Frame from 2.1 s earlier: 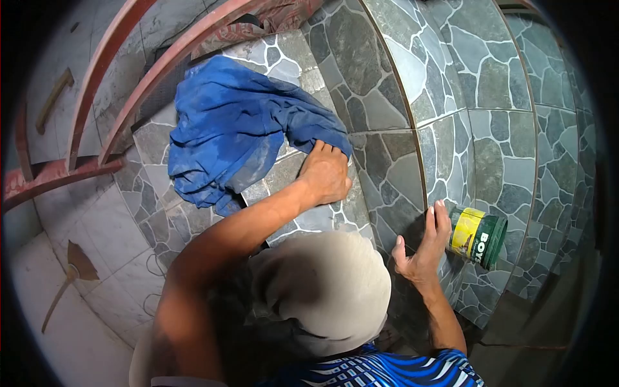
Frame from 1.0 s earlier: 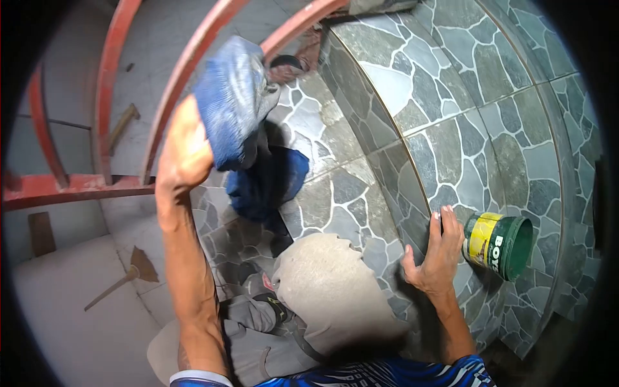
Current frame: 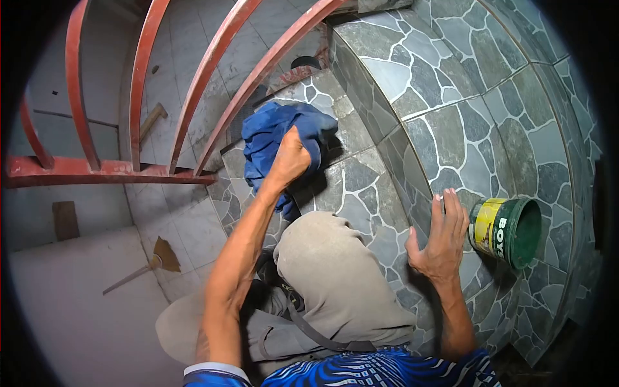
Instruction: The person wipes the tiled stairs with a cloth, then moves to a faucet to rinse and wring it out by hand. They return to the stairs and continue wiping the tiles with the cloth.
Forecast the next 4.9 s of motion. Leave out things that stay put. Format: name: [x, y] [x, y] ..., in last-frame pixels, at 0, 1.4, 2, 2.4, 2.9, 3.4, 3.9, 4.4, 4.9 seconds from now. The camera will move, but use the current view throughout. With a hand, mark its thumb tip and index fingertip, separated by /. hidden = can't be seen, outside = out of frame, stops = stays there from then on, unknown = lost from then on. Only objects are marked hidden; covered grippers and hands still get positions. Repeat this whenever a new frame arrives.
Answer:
blue cloth: [276, 143] [284, 130] [285, 113] [286, 118] [285, 125] [281, 117] stops
left hand: [318, 141]/[326, 122] [350, 131]/[338, 126] [342, 103]/[331, 102] [347, 107]/[336, 104] [345, 135]/[336, 121] [343, 111]/[331, 101] [344, 121]/[336, 110] [337, 138]/[333, 119] [342, 125]/[334, 108]

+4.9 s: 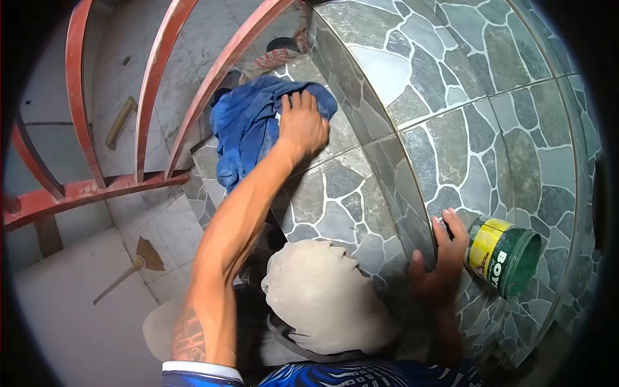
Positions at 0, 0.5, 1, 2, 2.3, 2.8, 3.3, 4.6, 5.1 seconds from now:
blue cloth: [253, 118] [251, 124] [254, 117] [253, 106] [248, 105] [256, 136] [256, 134] [252, 111] [246, 103]
left hand: [322, 123]/[313, 102] [319, 134]/[310, 109] [322, 118]/[315, 107] [307, 115]/[317, 91] [289, 114]/[308, 94] [291, 99]/[306, 92] [291, 97]/[309, 90] [309, 106]/[314, 91] [311, 84]/[301, 69]

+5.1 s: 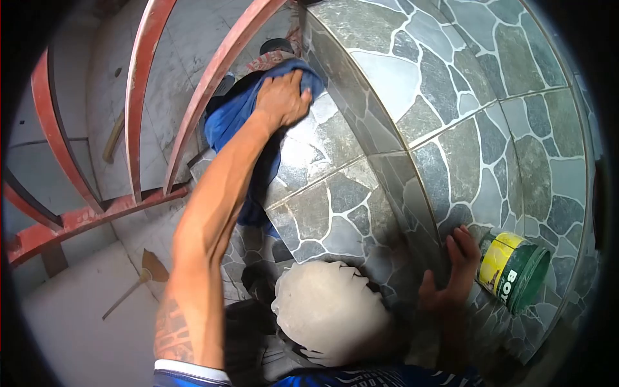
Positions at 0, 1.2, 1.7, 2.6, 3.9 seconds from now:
blue cloth: [240, 116] [236, 156] [237, 169] [230, 170] [229, 170]
left hand: [309, 92]/[297, 75] [280, 110]/[273, 93] [263, 131]/[256, 108] [260, 118]/[257, 96] [264, 112]/[261, 96]
right hand: [430, 270]/[452, 236] [432, 268]/[454, 238] [436, 263]/[458, 237] [440, 264]/[458, 237] [256, 264]/[265, 250]

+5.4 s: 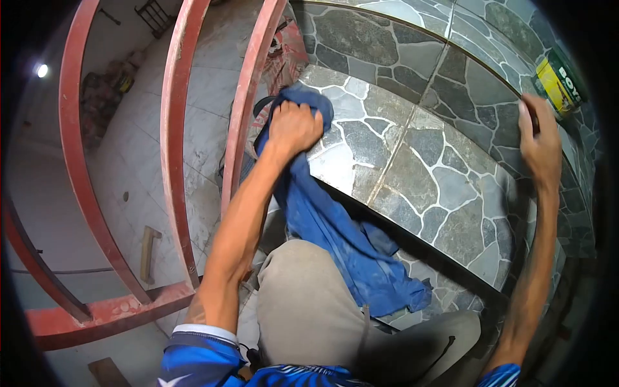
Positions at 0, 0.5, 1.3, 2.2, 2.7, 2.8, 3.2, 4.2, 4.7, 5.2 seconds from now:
left hand: [317, 114]/[300, 115] [294, 122]/[286, 121] [293, 98]/[284, 103] [298, 139]/[292, 133] [305, 117]/[289, 111] [303, 143]/[284, 125] [304, 137]/[285, 133] [302, 128]/[282, 129] [313, 122]/[295, 119] [308, 113]/[293, 113]
right hand: [522, 108]/[523, 95] [516, 65]/[509, 59] [524, 66]/[511, 60] [525, 65]/[511, 57] [523, 64]/[509, 58] [525, 65]/[511, 59] [525, 66]/[512, 60] [524, 65]/[509, 59] [521, 63]/[508, 57] [521, 61]/[508, 56]

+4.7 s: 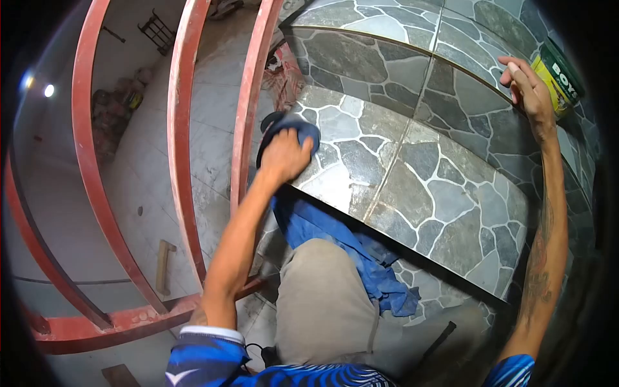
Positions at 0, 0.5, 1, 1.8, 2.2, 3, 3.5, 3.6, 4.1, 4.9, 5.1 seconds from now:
left hand: [311, 143]/[295, 140] [306, 136]/[293, 135] [308, 167]/[294, 164] [298, 165]/[289, 161] [309, 147]/[298, 147] [306, 160]/[295, 155] [296, 153]/[292, 152] [296, 153]/[290, 152] [303, 162]/[297, 158] [303, 156]/[291, 153] [308, 123]/[297, 127]

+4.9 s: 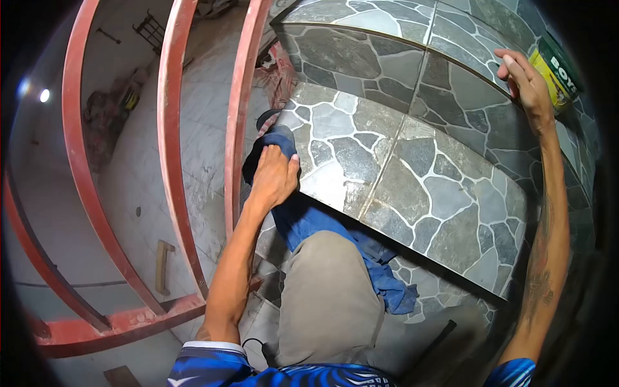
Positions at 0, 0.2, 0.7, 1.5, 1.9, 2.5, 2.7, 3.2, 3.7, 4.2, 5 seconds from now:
blue cloth: [314, 221] [314, 223] [317, 220] [315, 220] [314, 220] [312, 220] [309, 218] [286, 227] [302, 216] [309, 217] [311, 217]
left hand: [296, 154]/[285, 151] [301, 120]/[291, 125] [297, 156]/[287, 149] [296, 140]/[289, 140] [298, 137]/[289, 138] [287, 149]/[279, 153] [272, 169]/[268, 177] [215, 212]/[238, 181] [295, 152]/[294, 148] [314, 161]/[308, 156] [330, 137]/[317, 136]

